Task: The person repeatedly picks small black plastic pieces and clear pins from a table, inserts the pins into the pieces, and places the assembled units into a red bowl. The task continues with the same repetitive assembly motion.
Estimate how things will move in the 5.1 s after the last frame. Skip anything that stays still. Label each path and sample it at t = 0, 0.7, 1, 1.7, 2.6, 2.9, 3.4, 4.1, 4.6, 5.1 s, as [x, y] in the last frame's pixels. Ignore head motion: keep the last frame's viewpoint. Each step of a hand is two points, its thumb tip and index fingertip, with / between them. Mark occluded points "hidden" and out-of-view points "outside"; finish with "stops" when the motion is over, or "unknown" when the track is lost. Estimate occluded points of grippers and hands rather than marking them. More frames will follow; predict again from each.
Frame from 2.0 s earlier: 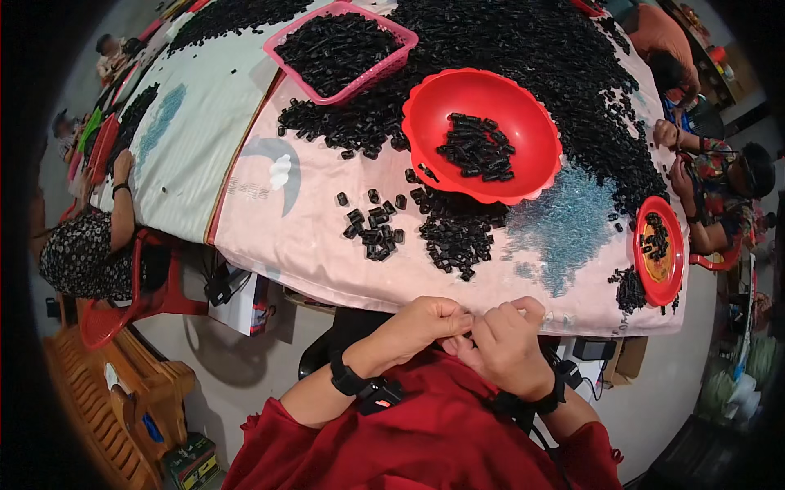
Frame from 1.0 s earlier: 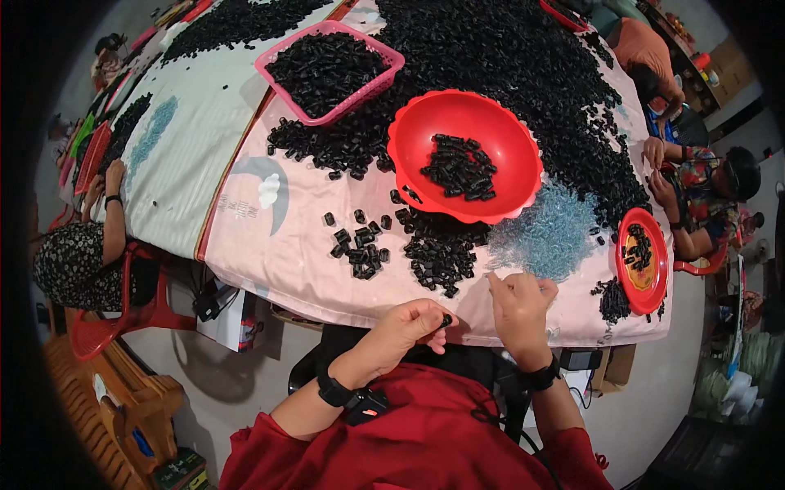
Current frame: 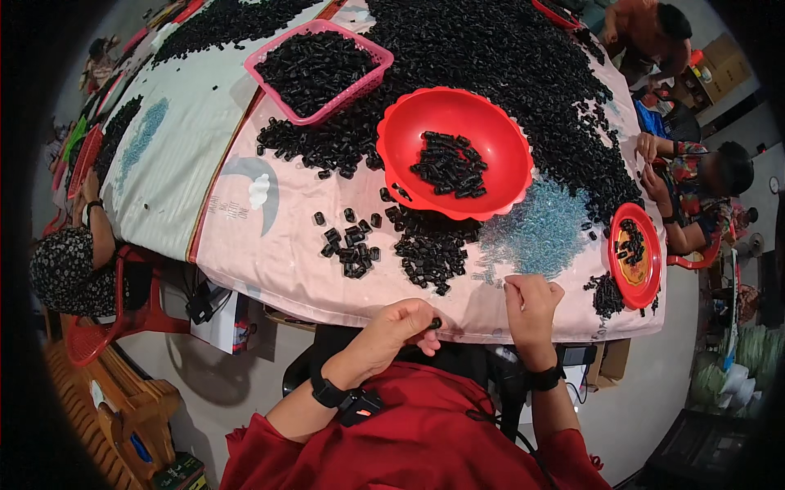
black plastic piece: [435, 323] [437, 317] [433, 316] hidden hidden hidden [375, 241] [392, 275] [403, 298] [415, 307]
black plastic piece: hidden hidden hidden hidden hidden hidden [397, 242] [407, 248] [424, 301] [437, 309]
left hand: [426, 310]/[441, 322] [426, 307]/[448, 312] [422, 301]/[443, 316] [392, 226]/[386, 228] [411, 244]/[402, 238] [410, 243]/[402, 237] [390, 237]/[396, 242] [406, 254]/[404, 244] [419, 299]/[434, 293] [431, 307]/[449, 305]
right hand: [509, 288]/[509, 282] [513, 293]/[516, 290] [508, 294]/[513, 291] [503, 278]/[500, 266] [498, 281]/[497, 269] [499, 281]/[497, 268] [499, 282]/[499, 268] [499, 283]/[499, 268] [498, 282]/[498, 269] [482, 307]/[481, 296]

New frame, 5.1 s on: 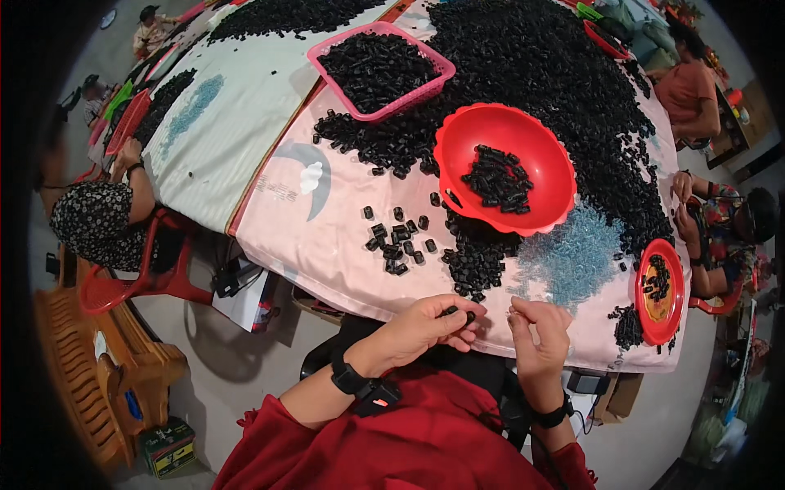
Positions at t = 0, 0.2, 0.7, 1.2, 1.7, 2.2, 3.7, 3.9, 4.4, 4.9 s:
black plastic piece: [449, 311] [450, 313] [453, 316] [451, 316] [455, 328] [451, 323] stops
black plastic piece: [470, 316] [474, 319] [477, 323] [475, 325] [479, 339] [476, 331] [479, 324] stops
clear pin: [509, 315] [500, 320] [486, 323] hidden hidden hidden hidden hidden hidden hidden
small black plastic insert: hidden [478, 298] [478, 298] [478, 298] [478, 298] [489, 294] [487, 321] [485, 322] [486, 320] hidden
left hand: [464, 313]/[481, 314] [467, 315]/[482, 316] [471, 322]/[482, 319] [470, 322]/[480, 320] [473, 336]/[482, 336] [467, 329]/[477, 332] [472, 323]/[479, 323] [473, 325]/[478, 325] [476, 324]/[481, 326] [472, 317]/[483, 324]
right hand: [513, 319]/[513, 308] [506, 324]/[506, 315] [493, 328]/[492, 319] [488, 334]/[480, 314] [490, 307]/[491, 298] [494, 302]/[493, 295] [490, 331]/[495, 319] [489, 331]/[492, 322] [492, 326]/[489, 318] [480, 338]/[488, 306]

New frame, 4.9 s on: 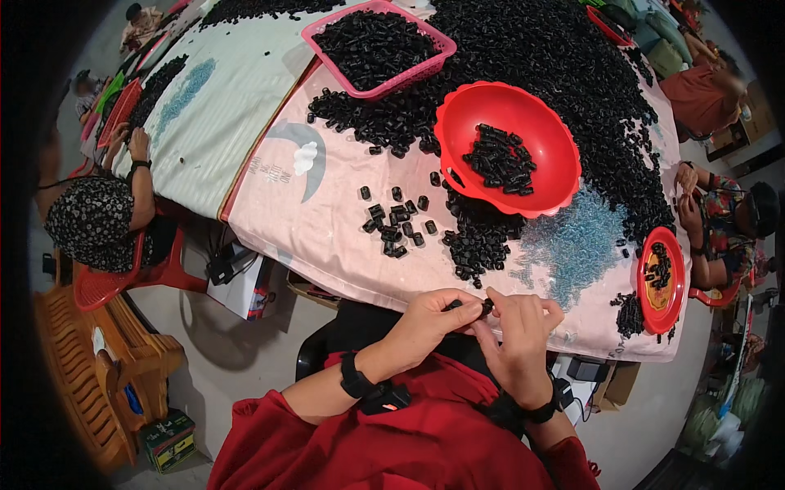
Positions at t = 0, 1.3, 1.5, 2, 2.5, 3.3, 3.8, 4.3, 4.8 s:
black plastic piece: [486, 306] [485, 310] [486, 313] [488, 311] [487, 317] stops
left hand: [474, 303]/[485, 309] [475, 302]/[486, 308] [473, 297]/[482, 305] [481, 305]/[485, 314] [480, 319]/[479, 319] [477, 316]/[474, 328] [480, 318]/[474, 329] stops
right hand: [482, 324]/[491, 290] [479, 326]/[491, 296] [482, 326]/[494, 296] [481, 326]/[490, 297] [494, 318]/[491, 307] stops

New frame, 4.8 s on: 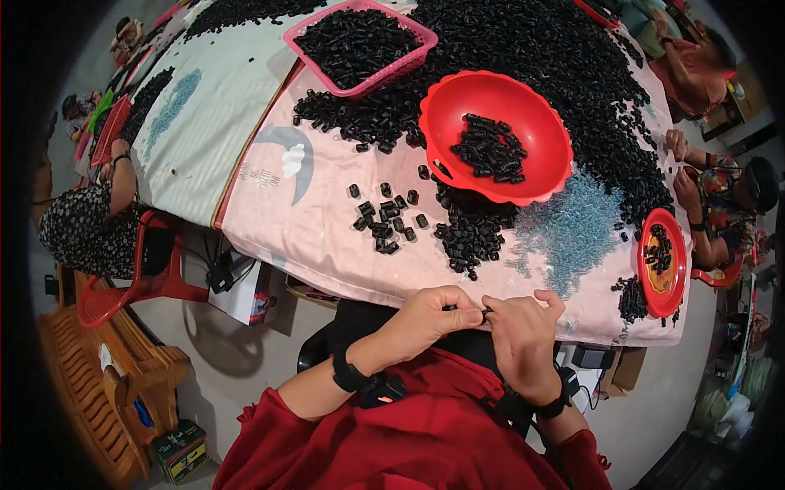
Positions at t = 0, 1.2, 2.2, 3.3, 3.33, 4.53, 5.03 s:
left hand: [481, 315]/[474, 321] [480, 313]/[481, 319] [472, 313]/[482, 308] [480, 312]/[485, 315] [479, 312]/[485, 313] [481, 310]/[478, 325] [489, 301]/[480, 320]
right hand: [491, 319]/[485, 303] [483, 330]/[484, 303] [494, 316]/[492, 296] [480, 327]/[490, 298] [482, 326]/[492, 298] [467, 329]/[486, 328] [472, 323]/[493, 319]

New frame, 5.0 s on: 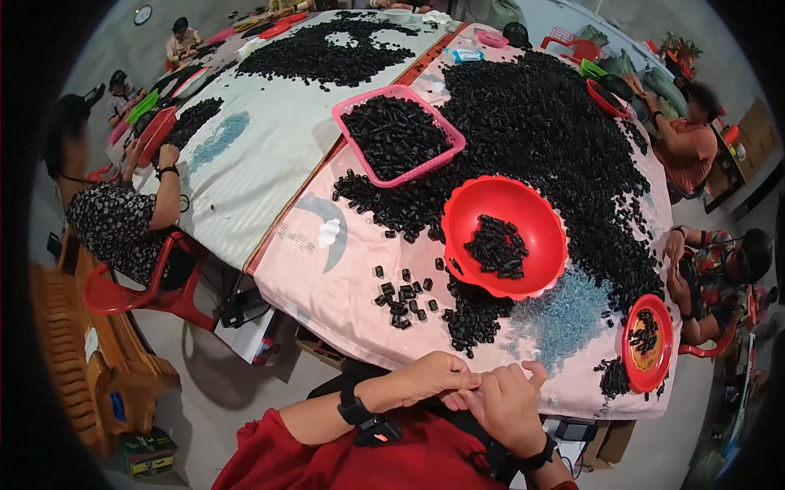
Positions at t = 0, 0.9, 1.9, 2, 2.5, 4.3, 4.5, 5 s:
handful of black plastic pieces: hidden [389, 218] [389, 218] [389, 218] [390, 216] [387, 259] [392, 263] [396, 273]
left hand: [481, 375]/[472, 391] [451, 327]/[466, 340] [515, 262]/[507, 246] [512, 257]/[509, 244] [401, 231]/[391, 207] [386, 257]/[389, 242] [389, 260]/[391, 241] [436, 283]/[434, 259]
right hand: [465, 392]/[483, 390] [497, 353]/[499, 348] [504, 351]/[503, 350] [508, 352]/[506, 350] [510, 351]/[506, 351] [510, 348]/[507, 348] [514, 346]/[509, 345] [520, 344]/[514, 343]

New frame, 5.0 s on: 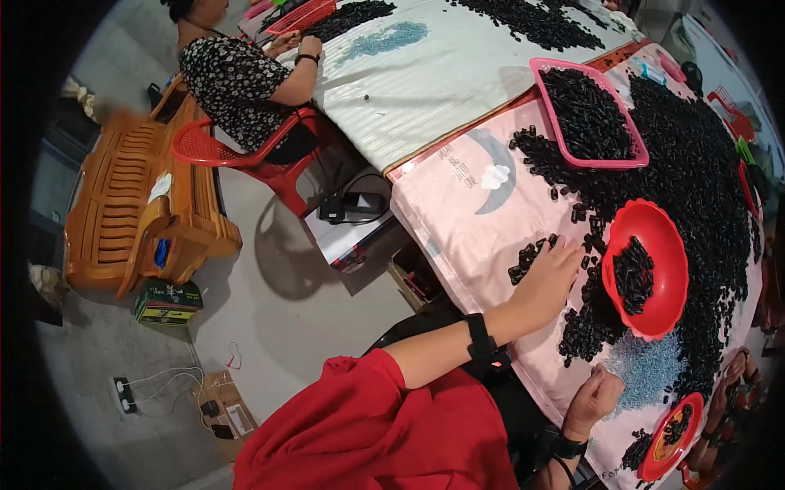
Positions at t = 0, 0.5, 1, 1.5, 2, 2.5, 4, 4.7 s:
handful of black plastic pieces: [547, 249] [553, 249] [557, 256] [554, 260] [550, 264] stops
left hand: [570, 277]/[580, 253] [538, 243]/[543, 226] [541, 255]/[547, 243] [560, 270]/[567, 262] [571, 284]/[573, 274] [556, 353]/[562, 345] [545, 382]/[553, 383] [549, 384]/[550, 388]

